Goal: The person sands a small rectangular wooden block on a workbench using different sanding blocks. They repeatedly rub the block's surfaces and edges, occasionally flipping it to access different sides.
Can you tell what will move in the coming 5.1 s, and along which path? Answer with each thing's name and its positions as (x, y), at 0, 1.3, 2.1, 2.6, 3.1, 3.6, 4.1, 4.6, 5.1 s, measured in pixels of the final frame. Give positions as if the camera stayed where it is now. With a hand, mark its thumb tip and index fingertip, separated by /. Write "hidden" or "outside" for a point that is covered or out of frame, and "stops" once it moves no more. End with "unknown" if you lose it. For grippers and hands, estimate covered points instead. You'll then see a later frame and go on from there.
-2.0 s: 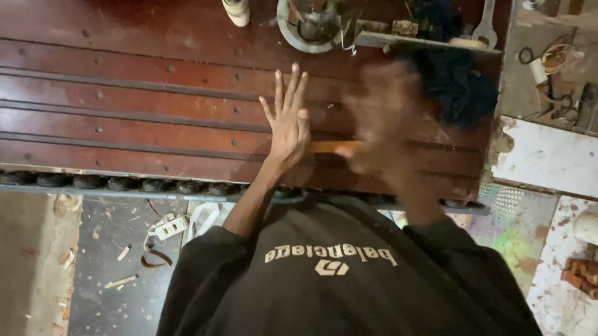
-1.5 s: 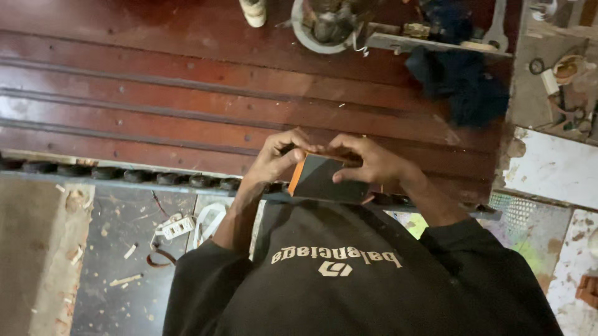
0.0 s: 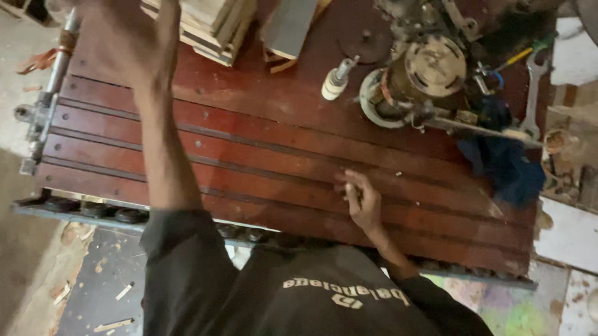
white block with orange edging: hidden (369, 157) (365, 163) (372, 161) (389, 173) (319, 117) (291, 130) (291, 111) (305, 104)
left hand: outside (324, 156)/(322, 147) (347, 159)/(346, 148) (349, 171)/(344, 152) (359, 179)/(357, 164) (290, 97)/(289, 82) (271, 139)/(269, 118) (297, 124)/(260, 111) (302, 129)/(302, 84)
right hand: (349, 182)/(348, 167) (390, 161)/(388, 164) (357, 191)/(367, 160) (359, 179)/(370, 151) (372, 185)/(383, 163) (302, 134)/(305, 113) (294, 148)/(284, 148) (336, 190)/(324, 185) (422, 234)/(424, 212)

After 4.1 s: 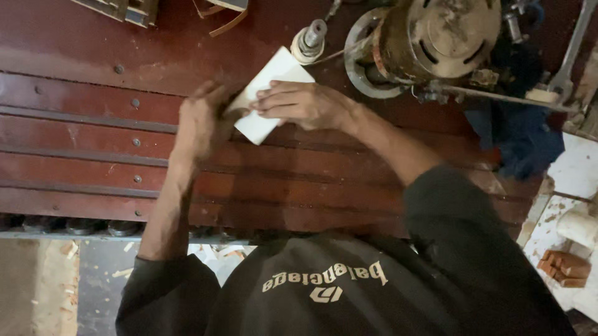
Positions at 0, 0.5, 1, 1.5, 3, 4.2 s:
white block with orange edging: (270, 95) (269, 66) (287, 55) (318, 155) (330, 164) (416, 292)
left hand: (245, 110)/(240, 82) (278, 84)/(227, 70) (285, 89)/(281, 25) (393, 220)/(362, 182) (443, 192)/(438, 153) (401, 293)/(405, 283)
right hand: (276, 118)/(264, 119) (328, 172)/(313, 169) (423, 220)/(427, 198) (341, 181)/(352, 166) (344, 192)/(356, 175) (408, 295)/(410, 256)

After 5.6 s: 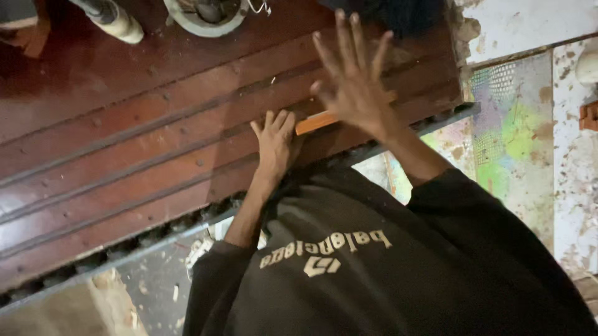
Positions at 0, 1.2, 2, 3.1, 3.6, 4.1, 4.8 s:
white block with orange edging: (335, 115) (319, 130) (347, 108) (292, 124) (304, 129) (306, 108) (292, 132)
left hand: (293, 138)/(294, 124) (304, 143)/(300, 128) (305, 139)/(299, 120) (267, 98)/(242, 89) (385, 124)/(364, 59) (271, 131)/(217, 85) (378, 127)/(363, 61)
right hand: (291, 122)/(288, 70) (304, 125)/(298, 54) (279, 128)/(267, 74) (315, 130)/(297, 112) (332, 124)/(337, 96) (319, 126)/(326, 103) (317, 128)/(322, 113)

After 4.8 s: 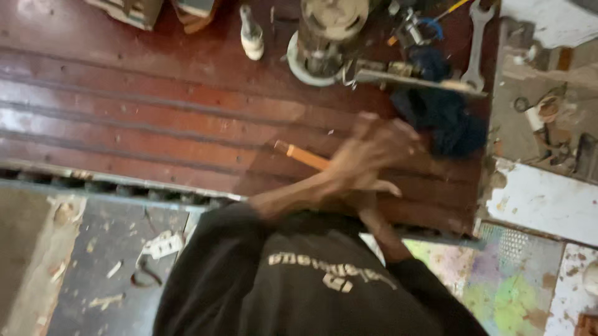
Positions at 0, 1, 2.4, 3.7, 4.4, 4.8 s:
white block with orange edging: (316, 161) (319, 168) outside stops
pale wood-grain block with orange edging: hidden hidden outside (274, 118) (278, 110) (280, 105)
left hand: (391, 184)/(402, 131) (283, 160)/(275, 139) outside (251, 158)/(251, 151) (276, 135)/(284, 122) (288, 154)/(294, 143)
right hand: (336, 169)/(346, 160) (312, 157)/(322, 130) (270, 134)/(265, 127) (259, 141)/(265, 94) (397, 123)/(419, 99) (329, 117)/(333, 93)

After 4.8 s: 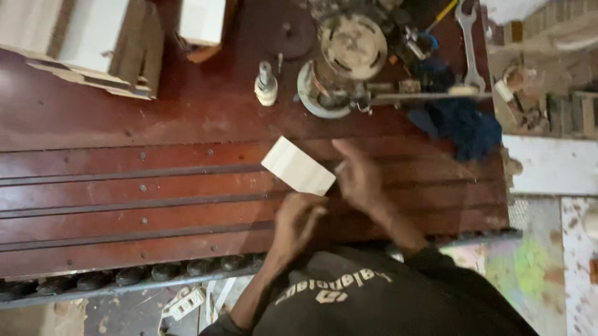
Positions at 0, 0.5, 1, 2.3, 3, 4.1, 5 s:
pale wood-grain block with orange edging: (298, 168) (302, 170) (317, 165) (227, 153) (228, 121) (316, 220) (390, 212)
left hand: (315, 213)/(318, 201) (279, 178)/(276, 161) (290, 179)/(283, 169) (199, 169)/(196, 150) (232, 145)/(217, 104) (356, 206)/(317, 140) (369, 242)/(363, 225)
right hand: (342, 168)/(341, 147) (298, 192)/(300, 158) (303, 182)/(305, 156) (226, 178)/(219, 182) (337, 229)/(326, 215) (321, 222)/(331, 213) (378, 230)/(386, 195)

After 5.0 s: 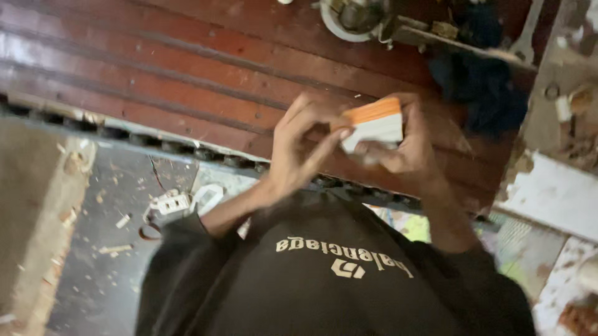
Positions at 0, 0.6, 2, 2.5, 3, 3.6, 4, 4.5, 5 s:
pale wood-grain block with orange edging: (374, 128) (358, 220) (373, 143) (360, 141) (363, 147) (356, 154) (365, 150) (348, 190) (369, 190)
left hand: (338, 151)/(338, 133) (338, 223)/(358, 197) (344, 144)/(349, 131) (329, 150)/(336, 127) (326, 147)/(333, 131) (325, 157)/(327, 139) (336, 151)/(339, 137) (307, 186)/(340, 152) (339, 181)/(347, 167)
right hand: (358, 153)/(380, 117) (362, 242)/(360, 201) (338, 133)/(368, 74) (353, 102)/(384, 66) (374, 109)/(410, 80) (373, 114)/(394, 90) (356, 133)/(375, 91) (360, 198)/(363, 183) (387, 187)/(395, 168)

